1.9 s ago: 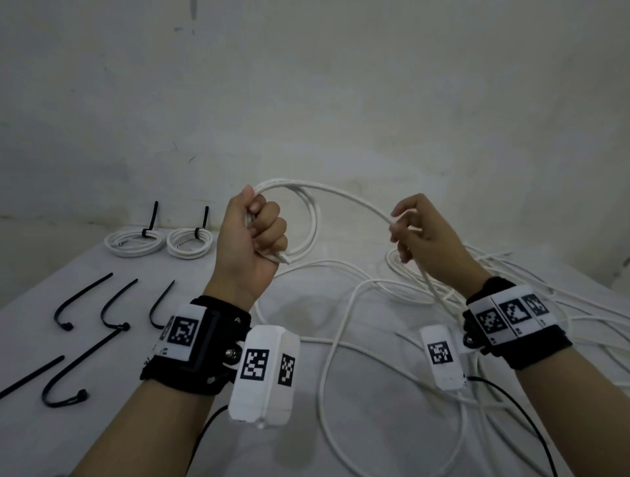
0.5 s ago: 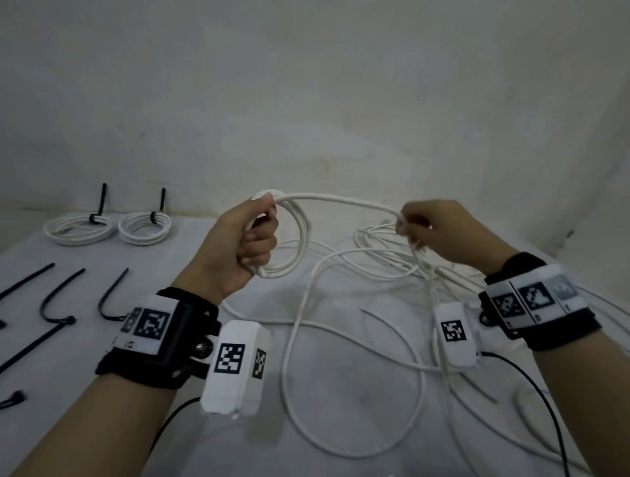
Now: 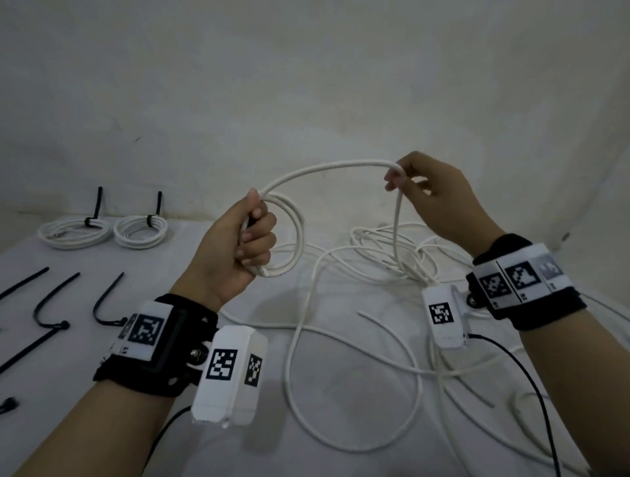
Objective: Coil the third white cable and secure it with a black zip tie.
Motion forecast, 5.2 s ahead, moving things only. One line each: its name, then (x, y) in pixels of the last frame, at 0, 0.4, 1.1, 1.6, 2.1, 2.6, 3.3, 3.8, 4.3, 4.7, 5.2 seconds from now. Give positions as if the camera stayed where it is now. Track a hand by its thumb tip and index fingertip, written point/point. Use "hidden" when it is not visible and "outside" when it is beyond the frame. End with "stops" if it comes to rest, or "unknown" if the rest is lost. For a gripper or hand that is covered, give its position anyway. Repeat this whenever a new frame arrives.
white cable: (281, 226) (276, 225) (231, 188) (197, 183) (280, 250) (305, 259) (305, 251) (308, 253) (271, 222) (268, 217) (275, 221)
left hand: (254, 191)/(254, 218) (235, 178)/(240, 217) (168, 154)/(180, 188) (127, 148)/(157, 176) (276, 196)/(298, 228) (306, 213)/(293, 239) (300, 213)/(302, 215) (293, 206)/(302, 227) (236, 175)/(227, 207) (227, 177)/(226, 211) (236, 179)/(234, 213)
right hand: (396, 175)/(389, 179) (344, 187)/(323, 176) (385, 125)/(380, 121) (343, 265)/(305, 255) (297, 241)/(274, 249) (297, 215)/(297, 205) (315, 219)/(301, 212) (307, 214)/(296, 202) (389, 258)/(390, 265) (432, 154)/(419, 163) (422, 180)/(408, 160)

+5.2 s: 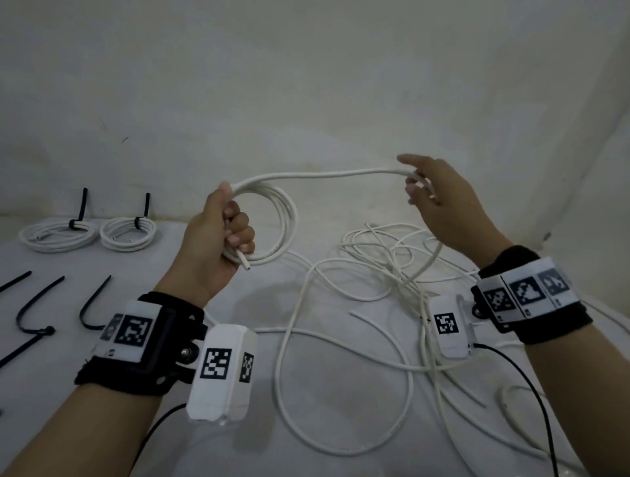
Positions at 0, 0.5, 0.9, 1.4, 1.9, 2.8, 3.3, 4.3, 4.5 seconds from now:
white cable: (268, 222) (243, 203) (253, 214) (289, 251) (314, 265) (280, 235) (280, 231) (287, 263) (311, 264)
left hand: (228, 181)/(226, 214) (190, 168)/(197, 202) (213, 175)/(217, 207) (282, 209)/(302, 234) (308, 219)/(303, 248) (246, 189)/(247, 223) (242, 184)/(238, 220) (280, 187)/(303, 234) (283, 195)/(301, 236)
right hand: (411, 182)/(397, 162) (392, 218)/(378, 191) (346, 274)/(323, 279) (289, 264)/(289, 256) (313, 226)/(329, 225) (401, 229)/(405, 236) (410, 213)/(403, 219) (280, 249)/(280, 249) (289, 231)/(299, 227)

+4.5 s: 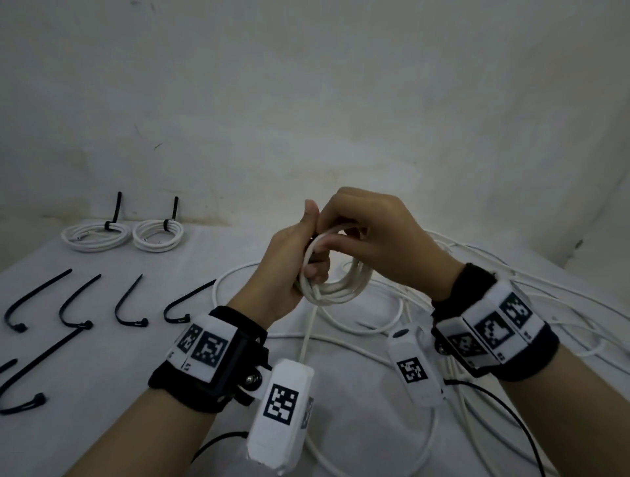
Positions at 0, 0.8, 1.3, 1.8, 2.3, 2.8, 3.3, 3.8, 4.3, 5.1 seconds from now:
white cable: (337, 268) (318, 263) (322, 250) (313, 240) (307, 237) (301, 232) (285, 247) (248, 283) (257, 271) (265, 271)
black zip tie: (31, 366) (31, 366) (31, 366) (31, 366) (31, 366) (31, 366) (31, 366) (31, 366) (32, 368) (247, 284)
left hand: (312, 200)/(327, 240) (322, 218)/(298, 234) (309, 193)/(304, 227) (296, 179)/(290, 219) (292, 179)/(304, 210) (286, 183)/(290, 191) (273, 200)/(276, 208) (151, 263)/(141, 288) (32, 348)/(34, 343) (255, 266)/(257, 276)
right hand: (316, 235)/(325, 231) (362, 212)/(367, 218) (357, 204)/(352, 220) (348, 204)/(330, 204) (322, 207)/(321, 204) (317, 203)/(317, 205) (314, 193)/(308, 236) (271, 225)/(272, 267) (287, 215)/(281, 255) (279, 223)/(270, 260)

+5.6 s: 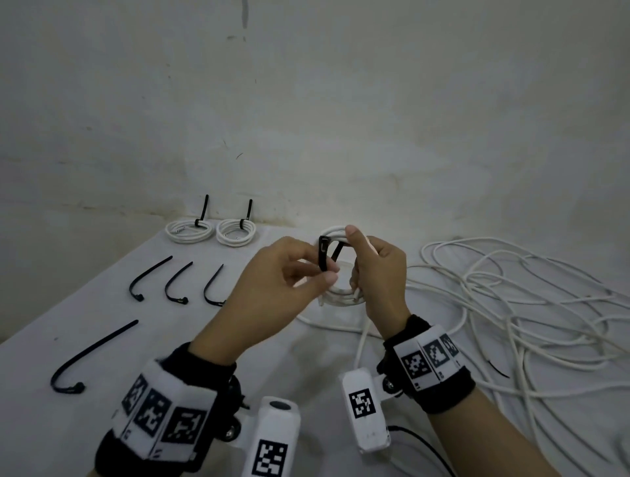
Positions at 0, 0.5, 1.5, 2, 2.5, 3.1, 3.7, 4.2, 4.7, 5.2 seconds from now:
white cable: (341, 268) (329, 286) (332, 291) (336, 286) (336, 291) (342, 296) (342, 300) (351, 311) (326, 263) (339, 250)
black zip tie: (328, 248) (329, 226) (344, 237) (333, 240) (335, 244) (343, 250) (343, 255) (360, 251) (314, 208) (342, 203)
left hand: (331, 274)/(336, 269) (339, 252)/(330, 249) (344, 259)/(331, 254) (338, 247)/(334, 223) (341, 248)/(336, 229) (348, 255)/(346, 235) (351, 258)/(345, 247) (362, 269)/(358, 261) (316, 237)/(305, 217) (322, 251)/(319, 231)
right hand: (348, 222)/(349, 258) (334, 229)/(321, 243) (352, 228)/(361, 215) (340, 239)/(341, 236) (341, 245)/(342, 235) (346, 244)/(360, 233) (345, 231)/(351, 235) (362, 224)/(367, 228) (344, 228)/(332, 244) (370, 224)/(346, 241)

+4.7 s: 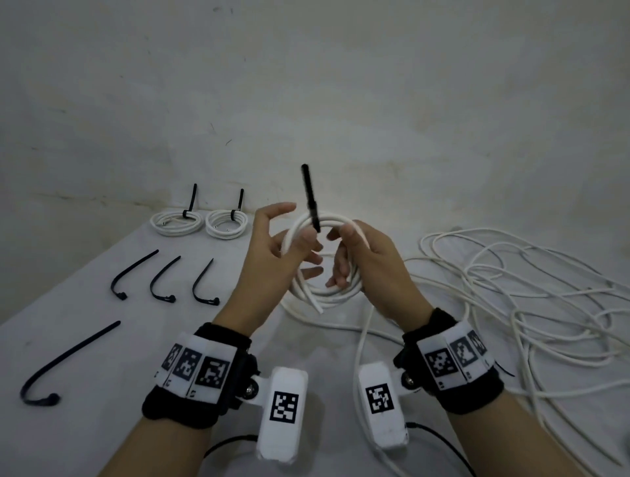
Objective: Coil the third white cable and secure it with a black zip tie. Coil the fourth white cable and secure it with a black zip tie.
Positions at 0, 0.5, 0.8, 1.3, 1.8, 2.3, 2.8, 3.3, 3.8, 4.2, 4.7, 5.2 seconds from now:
white cable: (325, 260) (339, 242) (302, 213) (279, 226) stops
black zip tie: (311, 199) (341, 194) (301, 187) (280, 212) (283, 206) stops
white cable: (340, 327) (340, 327) (340, 327) (340, 327) (340, 327) (355, 297) (403, 298) (430, 321) (445, 353) (450, 330) (450, 334) (449, 281)
loose white cable: (358, 359) (358, 359) (358, 359) (358, 359) (358, 359) (379, 324) (472, 237) (488, 262) (563, 283) stops
left hand: (314, 231)/(302, 209) (320, 246)/(316, 224) (286, 220)/(289, 217) (286, 230)/(269, 224) (289, 232)/(271, 215) (298, 263)/(310, 254) (328, 248)/(340, 252) (404, 256)/(394, 271) (442, 378)/(437, 358) (415, 374)/(428, 369) (381, 318)/(403, 330) (393, 226)/(377, 225)
right hand: (345, 222)/(331, 239) (372, 216)/(345, 235) (352, 273)/(346, 274) (349, 297)/(343, 289) (393, 288)/(376, 280) (416, 256)/(421, 252) (554, 212)/(566, 215) (512, 250)/(508, 250) (467, 364)/(455, 351) (483, 334)/(478, 327) (487, 338)/(474, 329) (426, 291)/(424, 278)

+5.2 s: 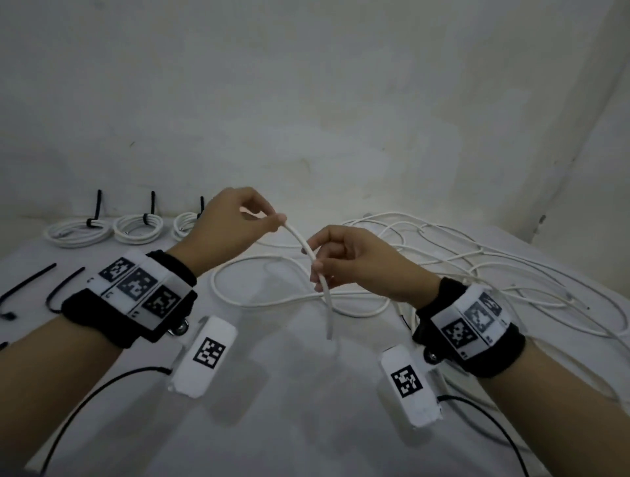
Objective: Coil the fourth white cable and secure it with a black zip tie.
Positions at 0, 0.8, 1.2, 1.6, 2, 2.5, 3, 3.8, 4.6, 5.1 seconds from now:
white cable: (300, 246) (247, 163) (186, 68) (174, 195) (208, 195) (245, 197) (230, 208) (160, 187) (182, 206) (239, 238)
left hand: (284, 211)/(270, 212) (246, 171)/(238, 216) (129, 110)/(142, 113) (153, 103)/(168, 124) (230, 161)/(237, 191) (235, 166)/(236, 200) (222, 190)/(218, 213) (133, 180)/(132, 196) (177, 184)/(186, 205) (246, 204)/(243, 231)
right hand: (312, 263)/(308, 252) (282, 151)/(288, 160) (332, 172)/(324, 161) (264, 250)/(239, 237) (232, 211)/(237, 199) (262, 156)/(279, 186) (254, 164)/(263, 187) (308, 228)/(304, 218) (234, 276)/(232, 280) (232, 219)/(246, 204)

